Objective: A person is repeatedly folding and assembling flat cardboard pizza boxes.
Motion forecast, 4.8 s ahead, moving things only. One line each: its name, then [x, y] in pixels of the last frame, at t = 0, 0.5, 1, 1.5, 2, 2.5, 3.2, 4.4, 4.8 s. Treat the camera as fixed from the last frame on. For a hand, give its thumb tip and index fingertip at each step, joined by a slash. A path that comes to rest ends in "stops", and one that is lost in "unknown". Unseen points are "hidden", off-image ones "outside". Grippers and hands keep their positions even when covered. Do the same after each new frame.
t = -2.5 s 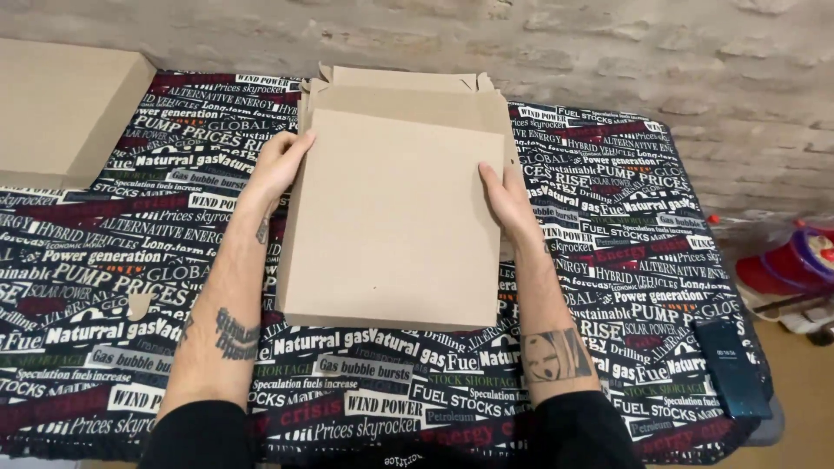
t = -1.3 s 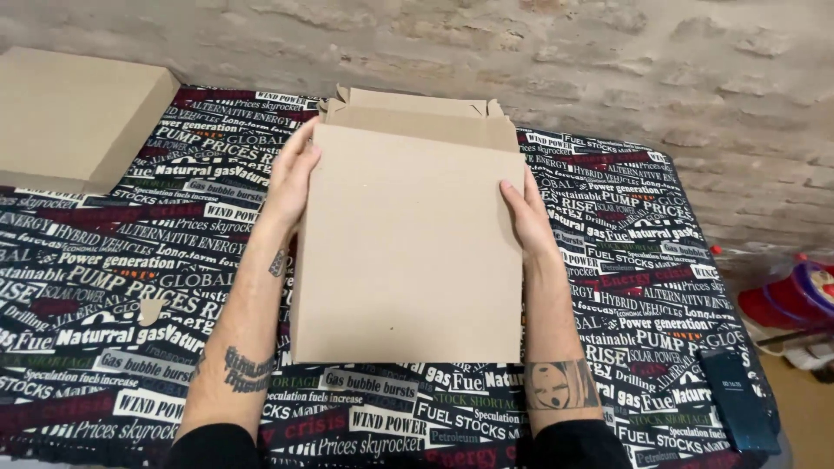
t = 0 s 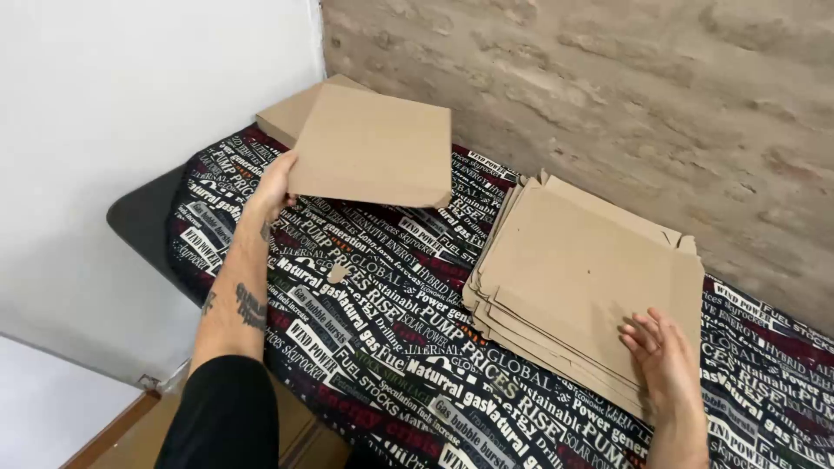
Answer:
closed cardboard pizza box: [374, 146] [319, 117] [337, 105] [562, 163] stops
cardboard pizza box lid: [593, 276] [593, 276] [593, 276] [593, 272] [602, 266] stops
left hand: [297, 154]/[312, 160] [334, 161]/[289, 162] [347, 169]/[326, 144] [476, 240]/[479, 225] [484, 284]/[497, 276] [502, 283]/[500, 280] [514, 292]/[516, 292] [511, 289]/[514, 288] [518, 288]/[524, 287]
right hand: [661, 319]/[647, 312] [652, 321]/[643, 313] [644, 322]/[637, 313] [572, 350]/[579, 322] [602, 323]/[590, 309] [602, 325]/[590, 313] outside/[830, 459] outside [625, 386]/[638, 360]

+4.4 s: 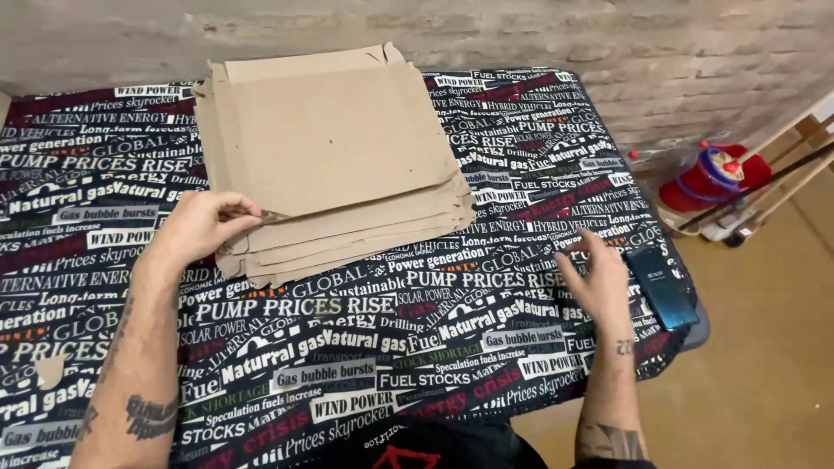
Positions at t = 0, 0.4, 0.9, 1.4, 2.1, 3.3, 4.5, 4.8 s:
cardboard pizza box lid: [328, 138] [329, 139] [322, 137] [258, 162] [249, 158] [203, 156] [214, 164] [219, 167]
left hand: [260, 226]/[263, 222] [268, 218]/[274, 212] [280, 226]/[281, 202] [154, 200]/[150, 183] [308, 276]/[307, 274] [143, 247]/[128, 218] [305, 253]/[301, 259] [304, 259]/[294, 269]
right hand: [557, 255]/[578, 227] [410, 230]/[405, 201] [360, 202]/[364, 205] [374, 218]/[363, 194] [326, 229]/[326, 229] [356, 207]/[341, 185] [319, 234]/[317, 230] [328, 243]/[308, 223]

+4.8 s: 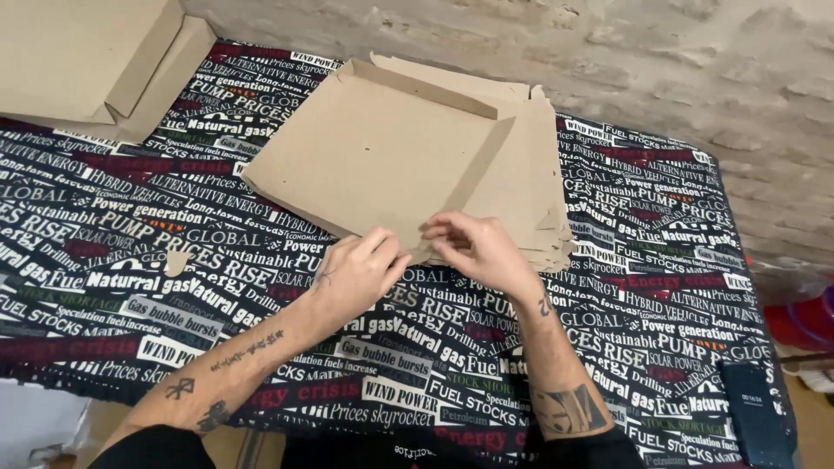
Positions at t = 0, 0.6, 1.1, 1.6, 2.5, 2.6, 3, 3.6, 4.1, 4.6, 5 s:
cardboard pizza box lid: [375, 154] [408, 166] [449, 169] [428, 172] [119, 298] stops
cardboard pizza box base: [524, 176] [524, 176] [524, 176] [524, 176] [524, 176] [524, 176] [441, 158] [476, 197] [489, 177] [504, 168] [489, 165]
left hand: [408, 255]/[395, 261] [402, 270]/[383, 273] [401, 259]/[394, 243] [357, 257]/[355, 241] outside outside [271, 206]/[276, 185] [342, 185]/[360, 170] [420, 217]/[407, 209] [384, 203]/[394, 195] [401, 203]/[403, 199]
right hand: [434, 248]/[423, 224] [424, 265]/[410, 251] [427, 264]/[420, 249] [422, 257]/[414, 239] [456, 245]/[453, 224] [455, 244]/[452, 226] [479, 221]/[472, 217] [535, 221]/[526, 223] [455, 233]/[450, 211] [488, 210]/[482, 194] [482, 214]/[475, 199]

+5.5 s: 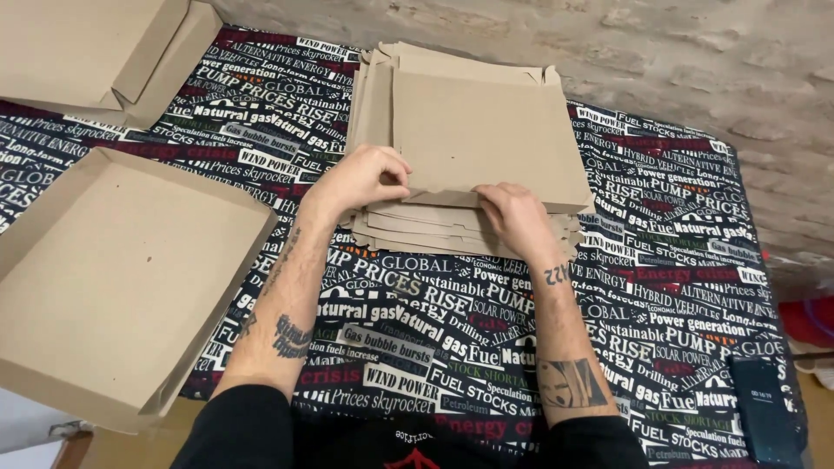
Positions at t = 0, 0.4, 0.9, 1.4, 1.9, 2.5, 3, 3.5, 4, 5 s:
cardboard pizza box lid: [123, 280] [123, 280] [123, 280] [123, 280] [123, 280] [123, 280] [123, 280] [123, 280] [129, 276] [189, 258]
cardboard pizza box base: [482, 141] [481, 140] [477, 141] [464, 153] [442, 180] [437, 180] [436, 181] [446, 167] [452, 188] [452, 188]
left hand: [405, 195]/[406, 194] [413, 207]/[413, 199] [395, 203]/[397, 194] [376, 231]/[379, 229] [350, 265]/[343, 269] [344, 269]/[341, 271] [344, 266]/[341, 268] [355, 241]/[344, 200] [201, 319]/[191, 333] [85, 293]/[121, 289]
right hand: [483, 204]/[475, 192] [470, 210]/[455, 205] [475, 212]/[458, 209] [513, 209]/[506, 185] [522, 120]/[533, 110] [528, 119]/[525, 108] [521, 115]/[510, 107] [540, 121]/[539, 104] [602, 144]/[600, 135] [293, 271]/[308, 265]

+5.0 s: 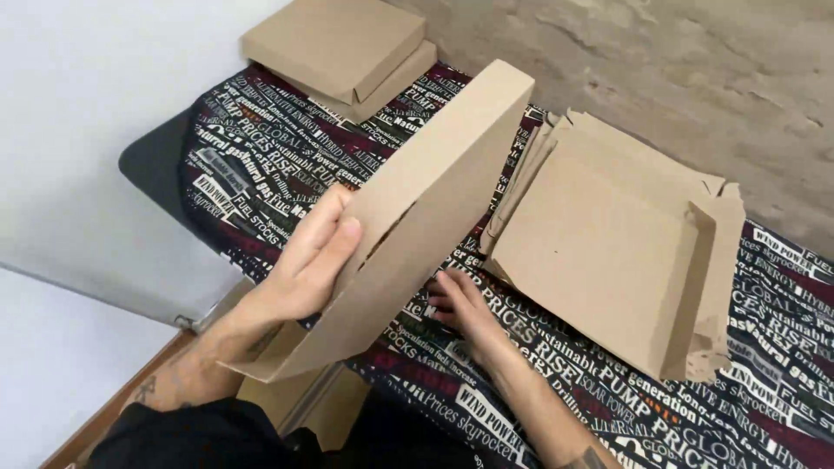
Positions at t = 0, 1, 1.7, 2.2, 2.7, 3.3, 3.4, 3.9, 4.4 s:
cardboard pizza box lid: [410, 228] [642, 221] [637, 244] [644, 211] [685, 172] [677, 176] [674, 179] [683, 201] [634, 240]
left hand: [352, 225]/[363, 232] [546, 173]/[546, 179] [539, 221]/[525, 205] [555, 176]/[548, 179] [584, 114]/[582, 125] [565, 105]/[564, 126] [563, 108]/[564, 129] [572, 129]/[564, 150] [531, 186]/[515, 201]
right hand: [443, 271]/[445, 272] [745, 306]/[750, 286] [732, 330]/[735, 315] [746, 271]/[742, 261] [811, 211]/[792, 220] [791, 223]/[770, 230] [788, 224]/[773, 230] [794, 237]/[783, 243] [741, 294]/[736, 278]

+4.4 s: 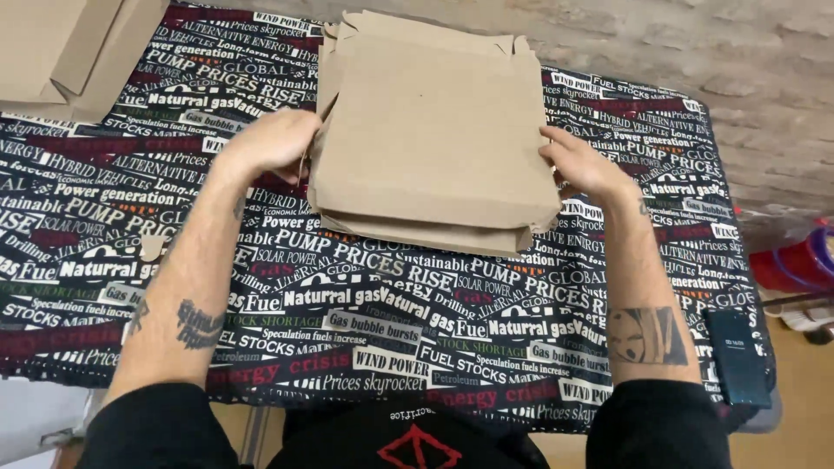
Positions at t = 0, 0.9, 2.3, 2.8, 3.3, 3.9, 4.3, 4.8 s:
cardboard pizza box lid: [435, 137] [430, 149] [432, 149] [434, 149] [433, 146] [420, 146] [383, 112] outside
left hand: [318, 120]/[317, 143] [370, 242]/[381, 197] [351, 226]/[330, 183] [329, 211]/[340, 192] [354, 256]/[328, 183] [304, 203]/[303, 168] [304, 204]/[291, 174] [61, 103]/[13, 124]
right hand: [544, 145]/[540, 131] [518, 268]/[522, 243] [522, 236]/[525, 219] [522, 234]/[532, 215] [524, 234]/[539, 213] [513, 224]/[531, 194] [487, 171]/[506, 136] [450, 239]/[440, 214]

